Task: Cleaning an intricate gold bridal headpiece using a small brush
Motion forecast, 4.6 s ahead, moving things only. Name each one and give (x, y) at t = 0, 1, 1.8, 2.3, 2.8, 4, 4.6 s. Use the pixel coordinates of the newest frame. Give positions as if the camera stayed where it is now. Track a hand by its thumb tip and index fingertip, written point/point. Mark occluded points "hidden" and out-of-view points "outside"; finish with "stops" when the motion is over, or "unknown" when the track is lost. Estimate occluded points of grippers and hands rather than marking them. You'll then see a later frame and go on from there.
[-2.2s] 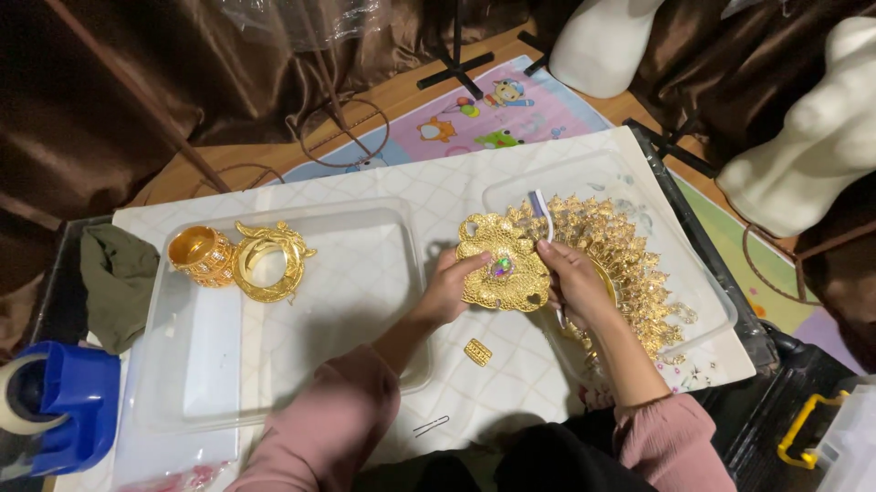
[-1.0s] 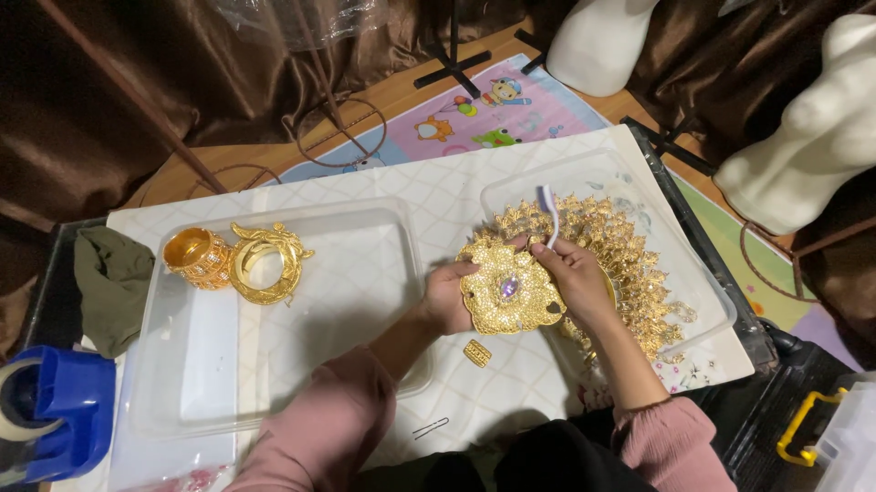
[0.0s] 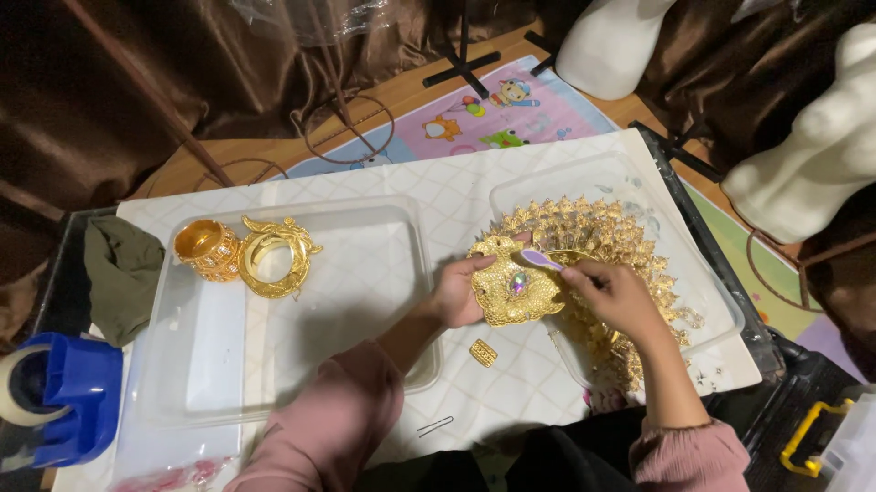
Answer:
purple and white toothbrush: (569, 272) (553, 262) (559, 257) (561, 247) (555, 248) (555, 253) (570, 250)
left hand: (498, 246)/(525, 243) (499, 224)/(495, 240) (487, 231)/(494, 248) (491, 228)/(498, 250) (495, 230)/(498, 251) (497, 229)/(501, 254) (490, 228)/(496, 249)
right hand: (566, 275)/(567, 288) (555, 271)/(560, 259) (560, 260)/(574, 272) (555, 253)/(565, 251) (548, 250)/(560, 251) (551, 258)/(570, 259) (562, 255)/(581, 254)

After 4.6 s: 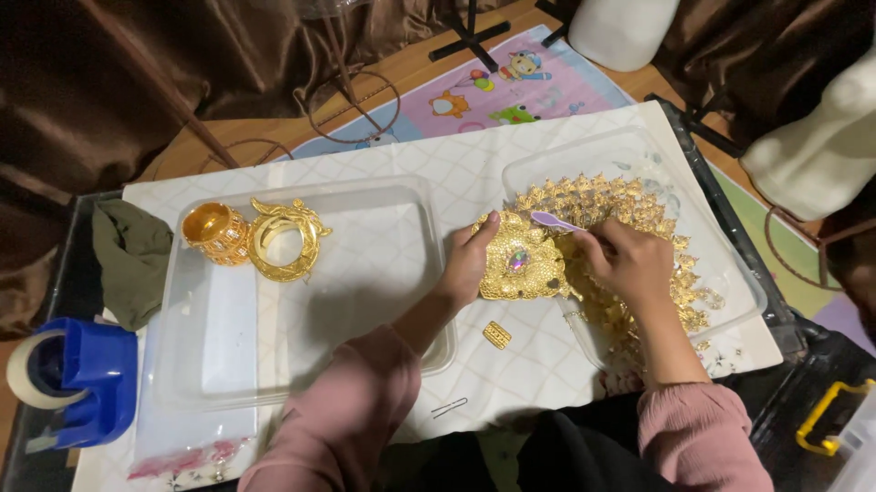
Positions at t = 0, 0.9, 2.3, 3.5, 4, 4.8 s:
purple and white toothbrush: (583, 232) (566, 236) (557, 240) (573, 244) (583, 245) (575, 235)
left hand: (501, 210)/(507, 231) (504, 207)/(513, 223) (498, 215)/(506, 232) (502, 218)/(504, 240) (500, 221)/(497, 246) (498, 219)/(494, 246)
right hand: (575, 237)/(594, 236) (561, 238)/(580, 243) (549, 243)/(569, 248) (563, 250)/(586, 254) (579, 247)/(595, 253) (559, 234)/(575, 230)

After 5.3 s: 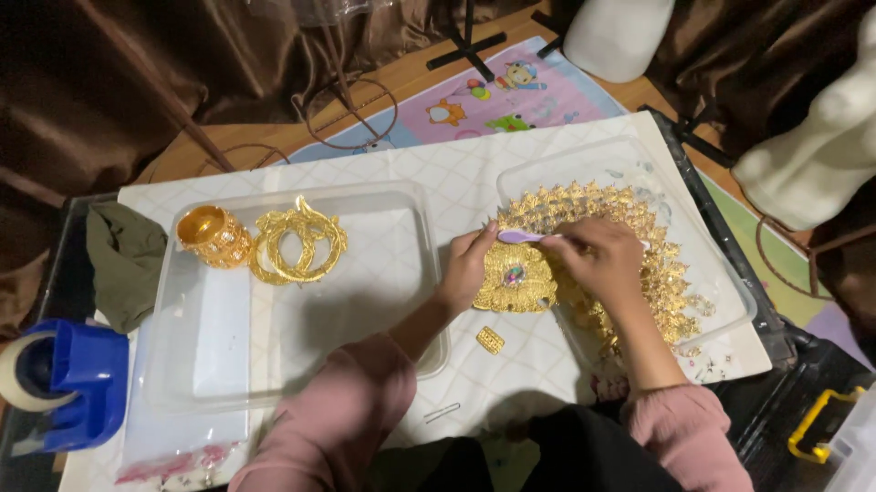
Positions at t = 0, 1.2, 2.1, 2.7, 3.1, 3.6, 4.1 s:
ornate gold plate with iridescent gem: (515, 272) (511, 268) (519, 226) (495, 229) (516, 236) stops
purple and white toothbrush: (556, 239) (599, 221) (577, 218) (601, 210) (572, 240) (579, 249) (558, 260)
left hand: (495, 223)/(493, 252) (485, 223)/(485, 250) (484, 221)/(506, 225) (515, 222)/(499, 223) (528, 244)/(523, 234) (525, 249)/(516, 240) (513, 247)/(501, 242)
right hand: (544, 240)/(558, 235) (596, 219)/(590, 242) (543, 226)/(556, 216) (599, 209)/(579, 218) (572, 249)/(566, 244) (577, 251)/(577, 249) (550, 253)/(557, 262)

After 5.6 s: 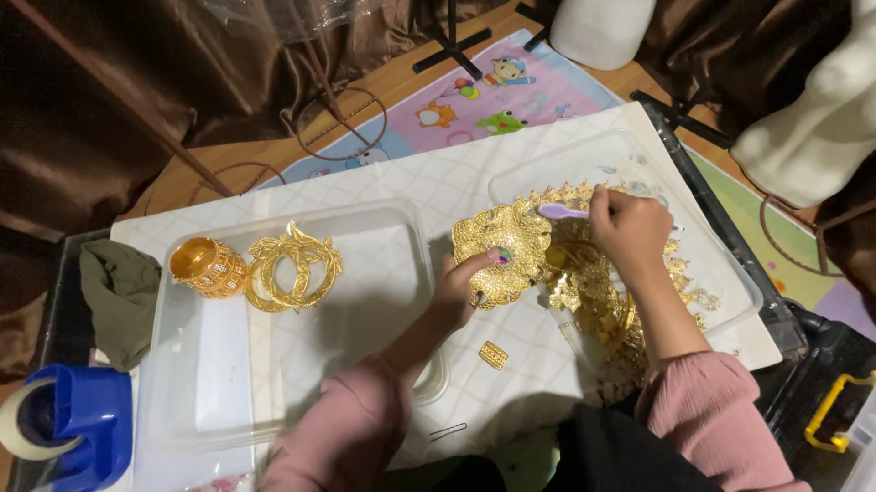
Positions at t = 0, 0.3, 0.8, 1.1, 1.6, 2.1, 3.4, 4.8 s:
purple and white toothbrush: (595, 216) (604, 217) (605, 225) (601, 216) (571, 230) (585, 225) (579, 219) (578, 227)
left hand: (503, 243)/(478, 248) (517, 243)/(487, 244) (483, 273)/(496, 252) (474, 279)/(496, 248) (507, 245)/(492, 241) (500, 248)/(494, 244) (507, 257)/(506, 257) (504, 243)/(487, 244)
right hand: (595, 194)/(605, 226) (602, 192)/(614, 229) (596, 201)/(610, 234) (597, 192)/(611, 222) (563, 199)/(577, 242) (582, 193)/(596, 236) (573, 186)/(575, 230) (577, 194)/(588, 243)

